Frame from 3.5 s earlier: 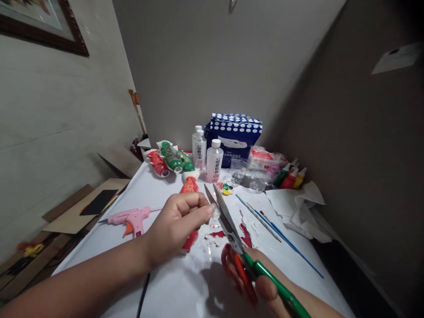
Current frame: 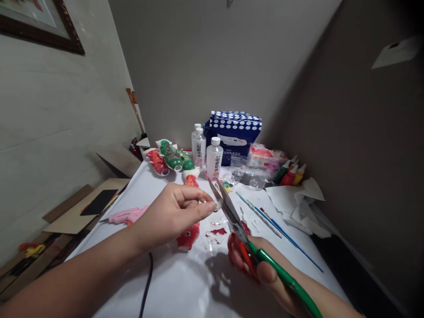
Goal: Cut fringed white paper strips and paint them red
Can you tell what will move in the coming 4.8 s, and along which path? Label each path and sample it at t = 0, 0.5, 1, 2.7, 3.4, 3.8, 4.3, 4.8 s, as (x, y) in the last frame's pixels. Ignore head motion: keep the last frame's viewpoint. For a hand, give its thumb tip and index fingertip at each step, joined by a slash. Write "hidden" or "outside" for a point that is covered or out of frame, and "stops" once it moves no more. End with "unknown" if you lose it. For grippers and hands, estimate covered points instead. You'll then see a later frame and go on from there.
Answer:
small white paper strip: (218, 205) (219, 200) (221, 206) (221, 204) (220, 198) (220, 200) (214, 198) (214, 195)
left hand: (217, 205)/(210, 216) (218, 202)/(208, 213) (221, 207)/(206, 215) (219, 200)/(217, 213) (221, 201)/(216, 206) (220, 199)/(215, 205) (214, 196)/(211, 203) (213, 197)/(208, 203)

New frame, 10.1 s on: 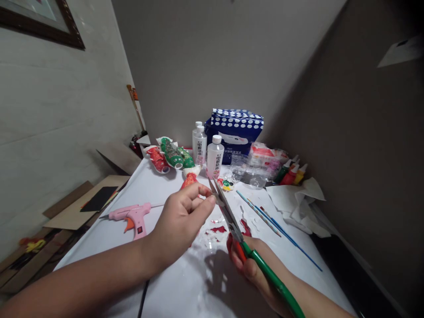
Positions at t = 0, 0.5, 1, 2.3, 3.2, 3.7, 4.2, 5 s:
small white paper strip: (217, 199) (219, 203) (221, 208) (217, 206) (219, 206) (220, 207) (222, 204) (216, 201)
left hand: (216, 195)/(212, 202) (217, 203)/(212, 207) (219, 209)/(216, 214) (219, 203)/(211, 215) (220, 204)/(216, 213) (220, 205)/(215, 217) (224, 202)/(214, 217) (217, 202)/(207, 218)
right hand: (248, 264)/(246, 273) (272, 280)/(224, 270) (257, 270)/(236, 269) (248, 273)/(234, 277) (254, 274)/(225, 263) (258, 268)/(233, 264) (243, 265)/(230, 272) (251, 268)/(237, 274)

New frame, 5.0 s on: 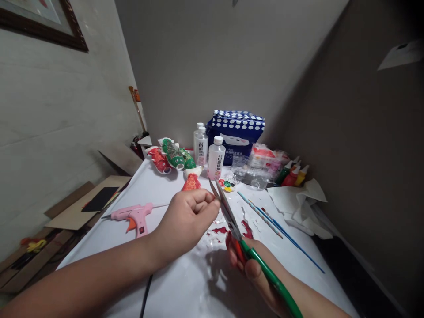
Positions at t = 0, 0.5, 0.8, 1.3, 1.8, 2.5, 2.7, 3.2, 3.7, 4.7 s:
large scissors with green and red handles: (238, 237) (239, 238) (238, 238) (238, 239) (238, 238) (242, 242) (243, 244) (276, 232) (268, 229) (257, 203)
small white paper strip: (219, 201) (217, 202) (219, 200) (219, 204) (215, 204) (212, 209) (210, 209) (237, 250) (234, 247) hidden
left hand: (220, 202)/(210, 218) (219, 205)/(208, 218) (220, 198)/(214, 216) (219, 203)/(208, 221) (218, 208)/(207, 219) (211, 216)/(203, 224) (211, 216)/(201, 225) (235, 258)/(228, 265) (234, 253)/(230, 271) (232, 316)/(238, 289)
right hand: (254, 267)/(240, 273) (261, 272)/(247, 273) (253, 268)/(239, 275) (256, 275)/(228, 266) (259, 268)/(246, 271) unknown

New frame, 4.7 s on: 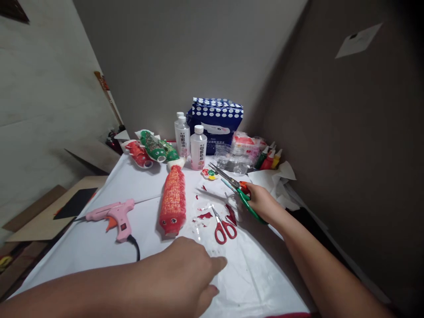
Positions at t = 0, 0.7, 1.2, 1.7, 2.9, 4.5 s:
large scissors with green and red handles: (237, 188) (209, 202) (198, 197) hidden (242, 185) (212, 219)
small white paper piece: hidden hidden hidden hidden (213, 216) (184, 173)
left hand: (214, 288)/(220, 265) (207, 300)/(214, 252) (210, 290)/(213, 248) (207, 218)/(197, 204) (212, 224)/(204, 233) (185, 177)/(183, 203)
right hand: (245, 199)/(242, 197) (216, 215)/(213, 211) (197, 202)/(199, 200) unknown

